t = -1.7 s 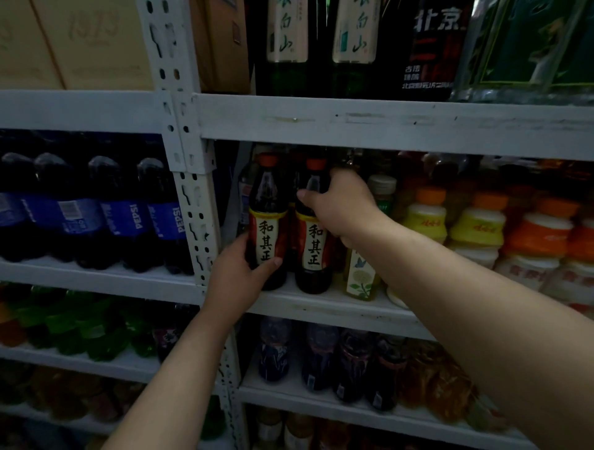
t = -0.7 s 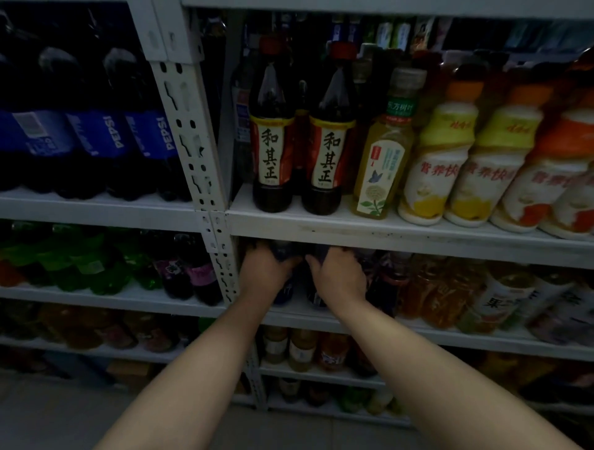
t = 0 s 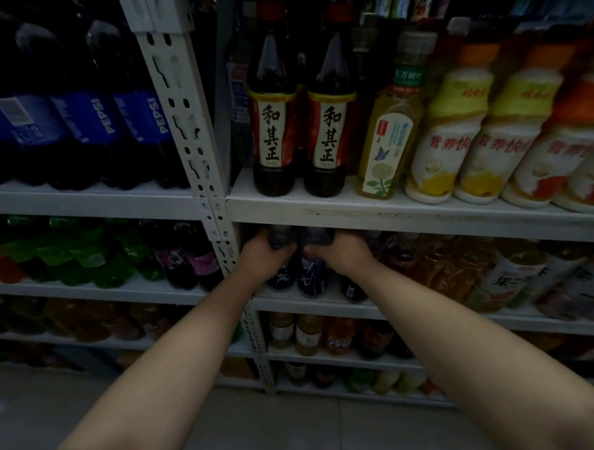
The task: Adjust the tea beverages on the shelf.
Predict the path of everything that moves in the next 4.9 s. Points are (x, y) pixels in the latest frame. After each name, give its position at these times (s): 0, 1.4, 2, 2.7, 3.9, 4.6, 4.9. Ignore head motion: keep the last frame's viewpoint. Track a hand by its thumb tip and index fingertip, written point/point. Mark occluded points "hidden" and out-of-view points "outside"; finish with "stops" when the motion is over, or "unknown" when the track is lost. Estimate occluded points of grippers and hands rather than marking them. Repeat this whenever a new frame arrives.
blue sports drink bottle: (314, 263) (326, 262) stops
purple sports drink bottle: (353, 288) (353, 288) (380, 275) (369, 271) (360, 264) stops
purple sports drink bottle: (397, 255) (397, 255) (404, 272) (399, 270) (392, 263) stops
orange sports drink bottle: (429, 264) (429, 264) (429, 264) hidden (440, 280) (436, 277) (432, 276)
left hand: (295, 244)/(282, 228) (328, 281)/(327, 261) (380, 237)/(366, 250) (382, 236)/(364, 235) (459, 242)/(449, 251) (468, 250)/(452, 245) (453, 246)/(437, 249)
right hand: (304, 245)/(314, 231) (435, 272)/(432, 255) (398, 241)/(406, 231) (394, 242)/(408, 228) (481, 243)/(485, 250) (471, 245)/(477, 246) (476, 247)/(480, 247)

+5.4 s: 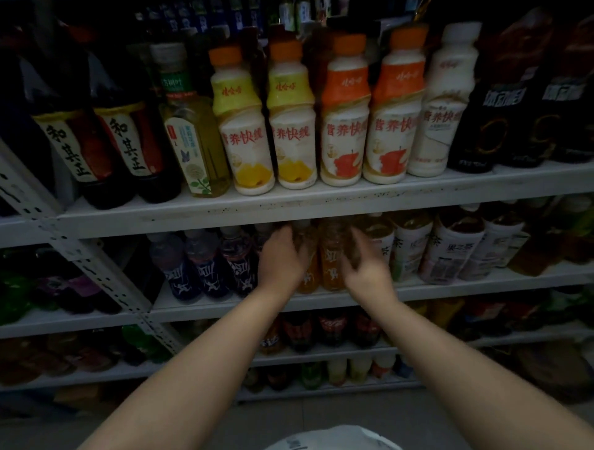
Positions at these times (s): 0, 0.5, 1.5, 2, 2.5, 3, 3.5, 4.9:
fruit tea bottle with pink label: (449, 246) (449, 246) (448, 255) (456, 242) (465, 240) stops
fruit tea bottle with pink label: (490, 243) (490, 243) (490, 243) (490, 243) (490, 243) (490, 243) (506, 237) (527, 225)
left hand: (304, 243)/(298, 234) (382, 242)/(365, 219) (371, 249)/(357, 220) (380, 254)/(369, 224) (468, 269)/(440, 241) (484, 285)/(479, 257) (468, 231)/(438, 211) (480, 235)/(466, 215)
right hand: (338, 254)/(347, 228) (406, 220)/(417, 223) (411, 213)/(413, 207) (482, 216)/(480, 211) (454, 219)/(467, 222) (458, 229)/(452, 212) (528, 216)/(528, 213) (532, 224)/(523, 204)

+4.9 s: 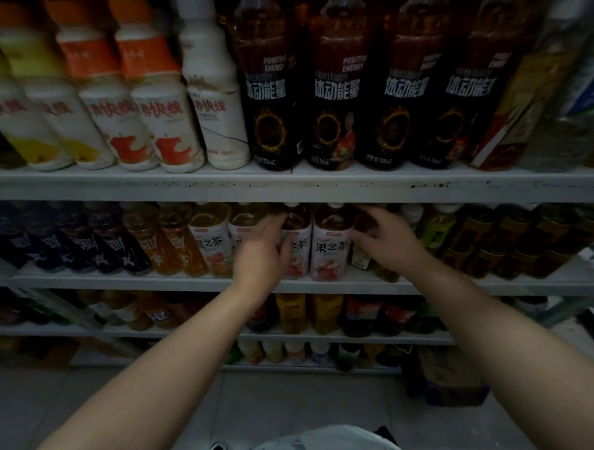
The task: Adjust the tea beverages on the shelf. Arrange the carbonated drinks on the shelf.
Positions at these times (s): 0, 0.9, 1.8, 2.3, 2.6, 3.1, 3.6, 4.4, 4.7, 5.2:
amber tea bottle with white label: (363, 246) (372, 240) (368, 249) (365, 249) (364, 248) (362, 246) (350, 245) stops
amber tea bottle with white label: (386, 264) (406, 247) (401, 247) (396, 246) (391, 246) (390, 245) (380, 243) stops
left hand: (292, 236)/(285, 214) (377, 212)/(372, 219) (377, 220)/(374, 220) (375, 217)/(369, 225) (378, 224)/(374, 218) (372, 227)/(376, 204) (368, 228)/(373, 202) (408, 342)/(404, 336) (418, 338)/(403, 322) (409, 332)/(386, 317)
right hand: (347, 231)/(347, 208) (410, 222)/(414, 207) (405, 222)/(407, 217) (402, 220)/(404, 213) (395, 219)/(397, 210) (398, 218)/(399, 211) (454, 255)/(452, 246) (449, 316)/(448, 296) (434, 321)/(430, 289) (409, 299)/(407, 284)

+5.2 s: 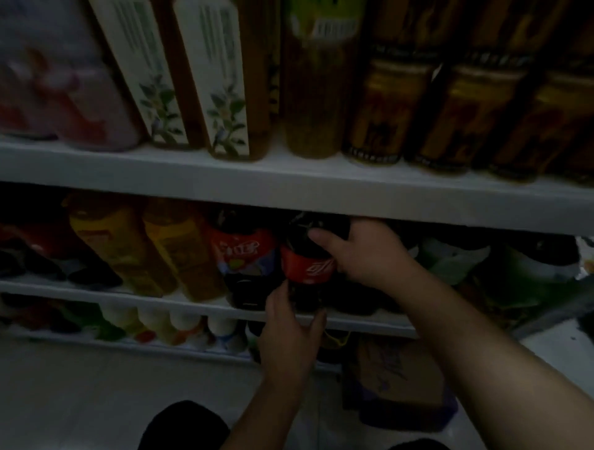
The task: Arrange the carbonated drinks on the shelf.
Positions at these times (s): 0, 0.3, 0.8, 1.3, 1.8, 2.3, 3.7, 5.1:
large Coca-Cola bottle: (309, 263) (308, 256) (313, 251) (308, 249) (311, 254) stops
large green tea bottle: (529, 278) (529, 278) (529, 278) (529, 278) (529, 278) (512, 272) (508, 236) (508, 236)
dark bottle with orange handle: hidden hidden hidden hidden hidden (298, 352) (298, 352) (285, 355)
left hand: (321, 305)/(287, 276) (322, 314)/(286, 287) (324, 309)/(290, 282) (319, 312)/(290, 283) (339, 314)/(322, 288) (361, 330)/(361, 307) (263, 342)/(266, 335) (268, 331)/(260, 309)
right hand: (308, 229)/(318, 210) (303, 228)/(314, 211) (296, 236)/(311, 211) (284, 238)/(322, 214) (516, 265)/(549, 256) (516, 268)/(564, 244) (541, 275)/(577, 259) (289, 325)/(292, 311)

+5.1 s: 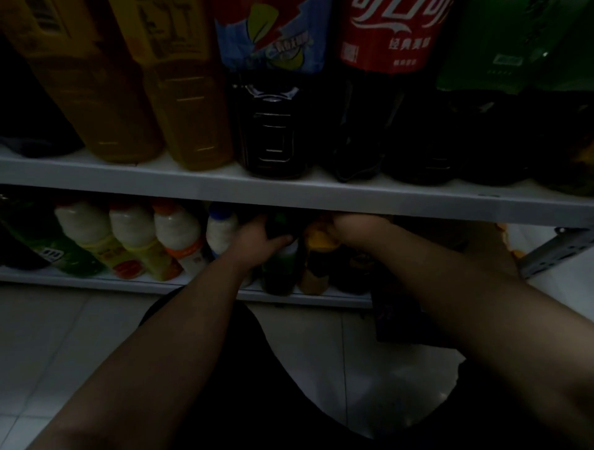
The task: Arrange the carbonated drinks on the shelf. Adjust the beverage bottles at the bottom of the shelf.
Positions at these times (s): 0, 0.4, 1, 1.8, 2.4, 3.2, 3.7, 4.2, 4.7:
white bottle with blue label: (223, 234) (223, 234) (223, 234) (223, 234) (223, 234) (223, 234) (218, 239) (200, 237) (209, 243)
white bottle with red-orange label: (182, 239) (182, 239) (182, 239) (182, 239) (182, 239) (206, 252) (192, 247) (178, 242) (178, 240)
left hand: (290, 237)/(276, 213) (296, 228)/(274, 208) (303, 219)/(282, 202) (292, 224)/(283, 207) (292, 221)/(278, 218) (223, 233)/(214, 222) unknown
right hand: (319, 225)/(320, 213) (319, 225)/(323, 220) (323, 223)/(327, 208) (327, 223)/(333, 208) (324, 221)/(331, 206) (283, 232)/(262, 205) (218, 228)/(224, 210) (204, 222)/(228, 198) (209, 234)/(231, 205)

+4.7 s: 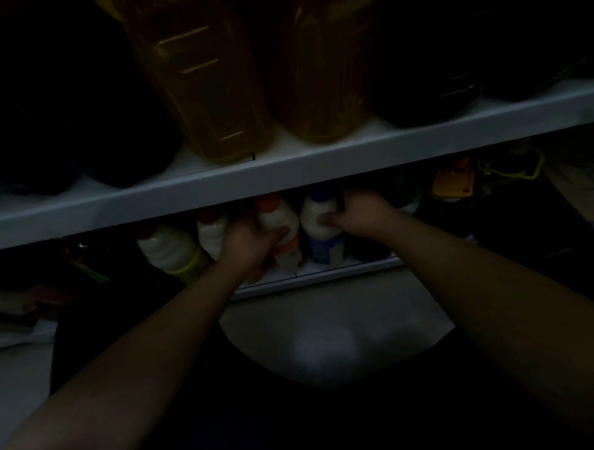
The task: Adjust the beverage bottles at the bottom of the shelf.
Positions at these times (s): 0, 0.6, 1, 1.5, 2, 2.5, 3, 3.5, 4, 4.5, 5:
white bottle with red-orange label: (281, 234) (280, 249) (279, 248) (276, 247) (272, 242) (268, 242) (139, 305) stops
white bottle with yellow label: (215, 237) (215, 237) (215, 237) (215, 237) (215, 237) (215, 237) (215, 237) (228, 252) (228, 252) (225, 252) (213, 258)
white bottle with yellow label: (174, 252) (174, 252) (174, 252) (174, 252) (174, 252) (174, 252) (189, 264) (186, 261) (180, 261) (178, 262) (148, 274)
left hand: (286, 226)/(265, 205) (287, 216)/(259, 198) (285, 219)/(262, 194) (281, 221)/(258, 192) (278, 217)/(259, 190) (286, 220)/(260, 187) (162, 249)/(157, 250) (163, 238)/(129, 233) (158, 238)/(140, 221) (176, 243)/(146, 229) (120, 266)/(122, 252)
right hand: (317, 218)/(324, 179) (313, 212)/(317, 180) (304, 219)/(320, 183) (303, 210)/(324, 187) (312, 198)/(331, 171) (308, 210)/(327, 182) (226, 249)/(207, 224) (185, 228)/(197, 208) (185, 223)/(203, 205) (189, 231)/(208, 206) (185, 255)/(190, 226)

